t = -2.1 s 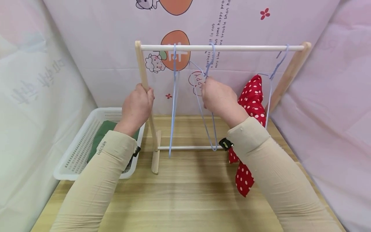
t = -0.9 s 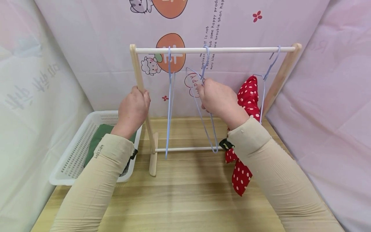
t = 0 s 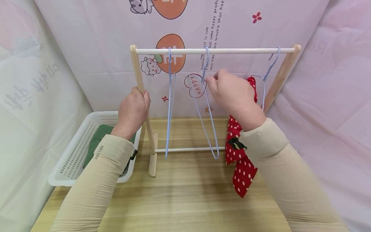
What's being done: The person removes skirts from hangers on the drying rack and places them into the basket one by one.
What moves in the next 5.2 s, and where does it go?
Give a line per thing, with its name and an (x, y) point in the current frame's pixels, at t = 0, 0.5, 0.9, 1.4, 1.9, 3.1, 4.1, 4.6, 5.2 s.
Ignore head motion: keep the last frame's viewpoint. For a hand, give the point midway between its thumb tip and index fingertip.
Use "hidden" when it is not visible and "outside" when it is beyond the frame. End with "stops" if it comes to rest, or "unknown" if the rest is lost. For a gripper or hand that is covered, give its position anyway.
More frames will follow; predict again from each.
red polka-dot skirt: (240, 143) (240, 143) (240, 143) (240, 143) (246, 133) (235, 133) (232, 134) stops
light blue wire hanger: (264, 92) (264, 92) (264, 92) (267, 89) (260, 94) (248, 98) (243, 98) (240, 98) (236, 98)
right hand: (216, 79) (241, 67) (255, 66) (262, 75) (268, 90) (254, 103) (248, 102) (246, 100) (242, 99)

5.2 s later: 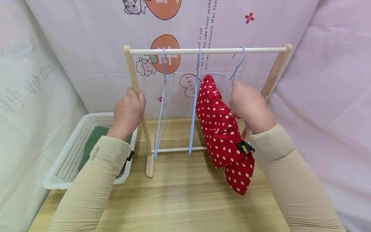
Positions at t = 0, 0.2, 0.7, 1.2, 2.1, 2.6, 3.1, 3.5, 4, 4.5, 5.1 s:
red polka-dot skirt: (223, 132) (222, 132) (220, 132) (218, 132) (216, 132) (214, 132) (213, 132) (212, 133) (210, 133) stops
light blue wire hanger: (230, 97) (229, 97) (227, 97) (225, 97) (222, 98) (221, 98) (219, 98) (217, 98) (215, 99) (214, 99) (212, 99)
right hand: (236, 98) (235, 98) (234, 96) (232, 97) (228, 99) (227, 98) (225, 97) (224, 97) (221, 98) (220, 99) (218, 97)

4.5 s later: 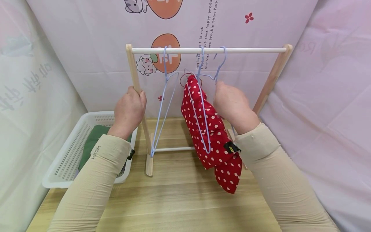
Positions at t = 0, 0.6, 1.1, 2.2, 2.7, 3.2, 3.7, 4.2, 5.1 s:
red polka-dot skirt: (209, 132) (208, 132) (206, 132) (205, 130) (202, 129) (200, 130) stops
right hand: (220, 98) (218, 96) (216, 96) (217, 95) (217, 93) (211, 91) (211, 90) (209, 87) (204, 81)

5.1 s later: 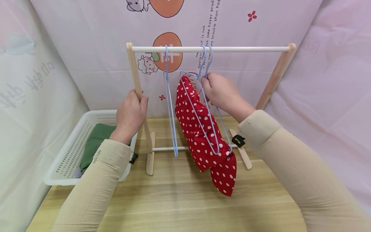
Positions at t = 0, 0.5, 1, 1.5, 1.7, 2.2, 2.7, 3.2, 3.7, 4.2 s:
red polka-dot skirt: (202, 133) (200, 132) (200, 132) (200, 132) (200, 132) (198, 131) (197, 131) (196, 132) (195, 133) (195, 135)
left hand: (146, 95) (144, 98) (162, 114) (178, 129) (182, 135) (185, 136) (183, 135) (180, 130) (175, 124) (173, 123)

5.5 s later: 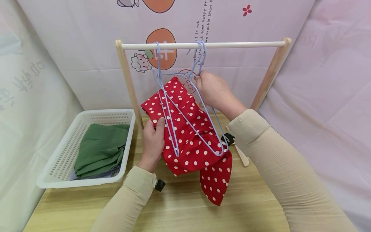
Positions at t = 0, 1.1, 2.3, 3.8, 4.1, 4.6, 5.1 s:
red polka-dot skirt: (190, 135) (190, 137) (191, 138) (186, 139) (184, 140) (181, 140) (178, 141)
left hand: (168, 117) (172, 121) (178, 126) (170, 133) (167, 136) (161, 139) (154, 141)

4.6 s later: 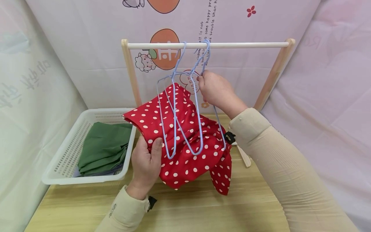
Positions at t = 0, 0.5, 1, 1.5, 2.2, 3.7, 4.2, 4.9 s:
red polka-dot skirt: (183, 139) (181, 140) (177, 140) (175, 140) (172, 137) (167, 137) (164, 137) (159, 138)
left hand: (164, 138) (157, 139) (151, 142) (145, 143) (136, 141) (120, 135) (116, 136) (107, 136)

